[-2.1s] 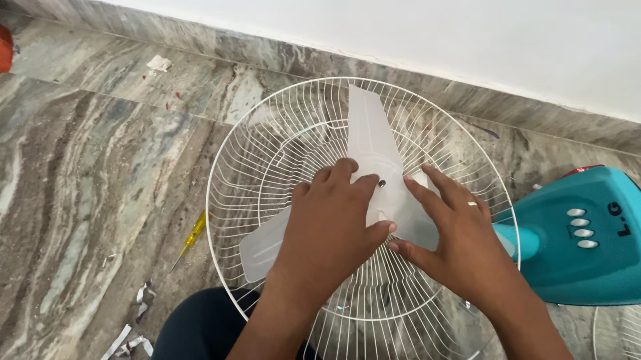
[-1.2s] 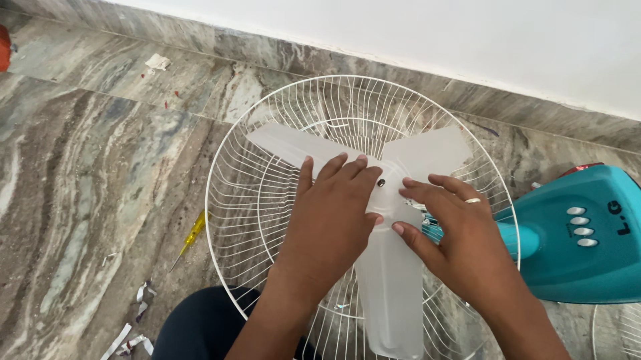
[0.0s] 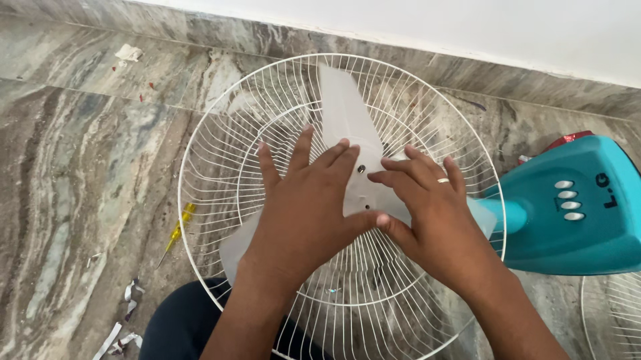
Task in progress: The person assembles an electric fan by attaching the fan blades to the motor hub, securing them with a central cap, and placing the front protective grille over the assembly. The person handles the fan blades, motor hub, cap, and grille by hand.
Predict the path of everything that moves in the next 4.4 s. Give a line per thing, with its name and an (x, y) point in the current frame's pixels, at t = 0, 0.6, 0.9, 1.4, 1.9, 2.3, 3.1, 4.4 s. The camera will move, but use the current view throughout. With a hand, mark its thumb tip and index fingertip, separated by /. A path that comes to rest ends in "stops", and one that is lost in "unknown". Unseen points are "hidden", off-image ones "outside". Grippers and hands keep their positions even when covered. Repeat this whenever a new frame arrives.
left hand: (378, 217)/(356, 148) (345, 192)/(352, 164) (364, 207)/(353, 161) (369, 215)/(353, 160) (341, 190)/(357, 172) (365, 203)/(355, 160) (353, 211)/(349, 160) (374, 215)/(359, 167)
right hand: (372, 218)/(369, 176) (374, 218)/(371, 195) (367, 222)/(375, 175) (367, 227)/(393, 155) (369, 223)/(381, 174) (376, 210)/(376, 171) (397, 210)/(379, 177) (380, 216)/(382, 181)

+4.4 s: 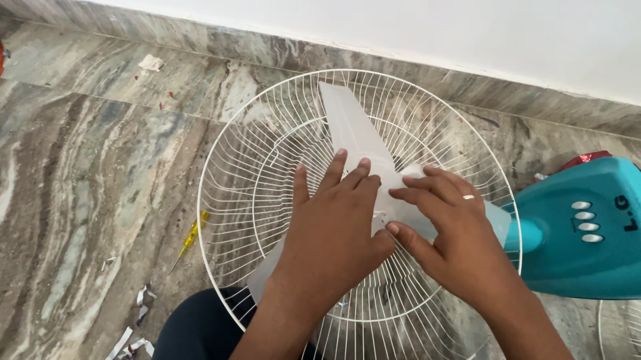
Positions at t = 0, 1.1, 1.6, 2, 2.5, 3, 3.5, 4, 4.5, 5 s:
translucent white three-blade fan propeller: (381, 188) (383, 179) (387, 185) (391, 193) (391, 187) (392, 187) (388, 189) (384, 201) (386, 185) (386, 198)
left hand: (388, 228)/(373, 180) (379, 218)/(376, 165) (392, 229)/(387, 134) (391, 237)/(387, 138) (382, 229)/(361, 164) (380, 219)/(322, 138) (365, 203)/(310, 158) (371, 208)/(359, 184) (361, 252)/(248, 209) (377, 239)/(347, 194)
right hand: (393, 229)/(395, 194) (397, 220)/(394, 194) (391, 216)/(380, 181) (400, 232)/(380, 183) (391, 232)/(393, 173) (430, 185)/(442, 147) (430, 210)/(420, 218) (432, 211)/(422, 197) (417, 204)/(427, 180) (418, 196)/(434, 180)

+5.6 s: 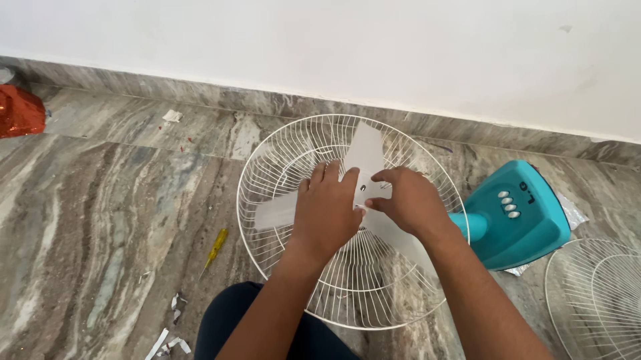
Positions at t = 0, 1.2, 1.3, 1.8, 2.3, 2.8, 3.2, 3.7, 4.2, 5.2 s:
translucent white three-blade fan propeller: (363, 190) (362, 189) (363, 189) (363, 192) (364, 191) (362, 187) (361, 188) (361, 188) (361, 185) (345, 189)
left hand: (362, 208)/(353, 172) (357, 209)/(343, 187) (358, 209)/(346, 191) (356, 196)/(349, 175) (360, 200)/(349, 194) (352, 196)/(354, 175) (356, 203)/(346, 192) (350, 191)/(358, 172) (364, 204)/(344, 188) (330, 187)/(333, 173)
right hand: (370, 205)/(377, 180) (364, 210)/(356, 171) (362, 211)/(355, 174) (378, 215)/(367, 180) (373, 206)/(384, 188) (362, 211)/(376, 189) (371, 210)/(381, 181) (362, 202)/(377, 183) (372, 217)/(384, 178) (336, 193)/(332, 182)

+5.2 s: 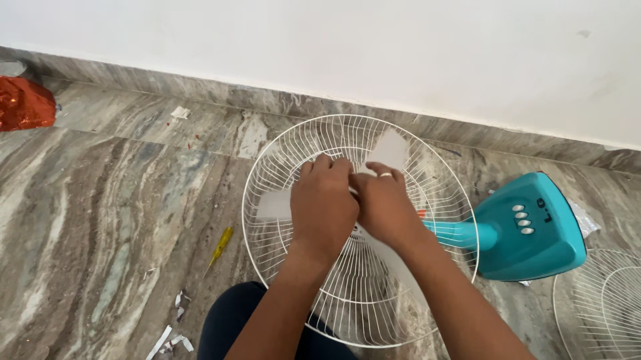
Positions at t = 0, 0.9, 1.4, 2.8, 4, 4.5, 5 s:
translucent white three-blade fan propeller: (359, 192) (372, 195) (376, 195) (406, 179) outside outside outside
left hand: (344, 189)/(348, 175) (343, 200)/(347, 191) (354, 197)/(345, 198) (392, 162)/(375, 154) outside outside (608, 279)/(634, 242)
right hand: (349, 196)/(345, 184) (400, 205)/(402, 197) (416, 202)/(433, 191) (416, 180)/(415, 187) outside outside outside

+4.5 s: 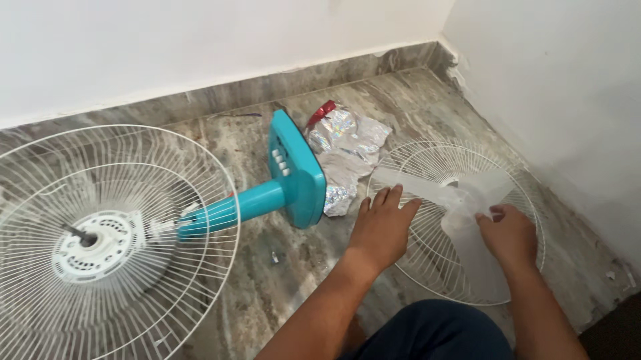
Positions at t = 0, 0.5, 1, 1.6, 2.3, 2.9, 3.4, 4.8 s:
translucent white three-blade fan propeller: (463, 200) (428, 215) (428, 215) hidden hidden hidden hidden hidden
white plastic grille lock nut: (89, 241) (89, 241) (89, 241) (102, 229) (101, 230) (101, 230) (103, 229) (108, 226)
left hand: (401, 226)/(418, 199) (311, 199)/(310, 156) (87, 253)/(51, 224) (89, 248)/(76, 227) (83, 245)/(77, 227) (98, 251)/(82, 228) (104, 251)/(69, 215) (99, 253)/(88, 238)
right hand: (478, 216)/(494, 209) (346, 155)/(356, 135) (124, 235)/(128, 210) (120, 244)/(125, 215) (118, 243)/(123, 217) (129, 231)/(122, 217) (127, 226)/(122, 215) (128, 225)/(125, 212)

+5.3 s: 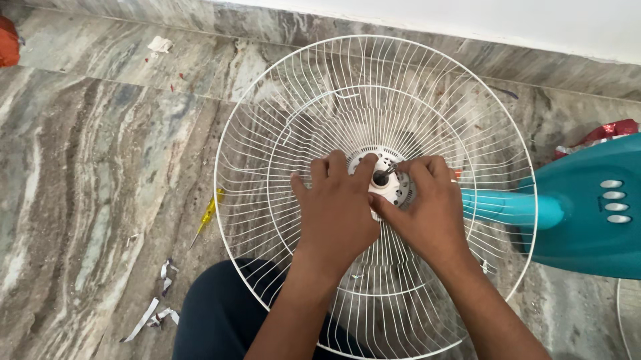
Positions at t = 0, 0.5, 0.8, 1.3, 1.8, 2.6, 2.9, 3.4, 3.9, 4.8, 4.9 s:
left hand: (364, 205)/(367, 159) (362, 205)/(355, 175) (361, 211)/(365, 160) (365, 202)/(360, 156) (363, 199)/(356, 170) (362, 197)/(355, 166) (365, 199)/(365, 156) (358, 198)/(361, 158) (358, 198)/(365, 152) (360, 200)/(362, 150) (362, 197)/(353, 148)
right hand: (370, 201)/(400, 169) (396, 190)/(397, 170) (376, 203)/(398, 169) (397, 184)/(394, 170) (393, 189)/(396, 167) (395, 190)/(397, 161) (393, 188)/(396, 164) (377, 199)/(392, 161) (376, 201)/(392, 163) (393, 186)/(392, 168) (395, 186)/(393, 172)

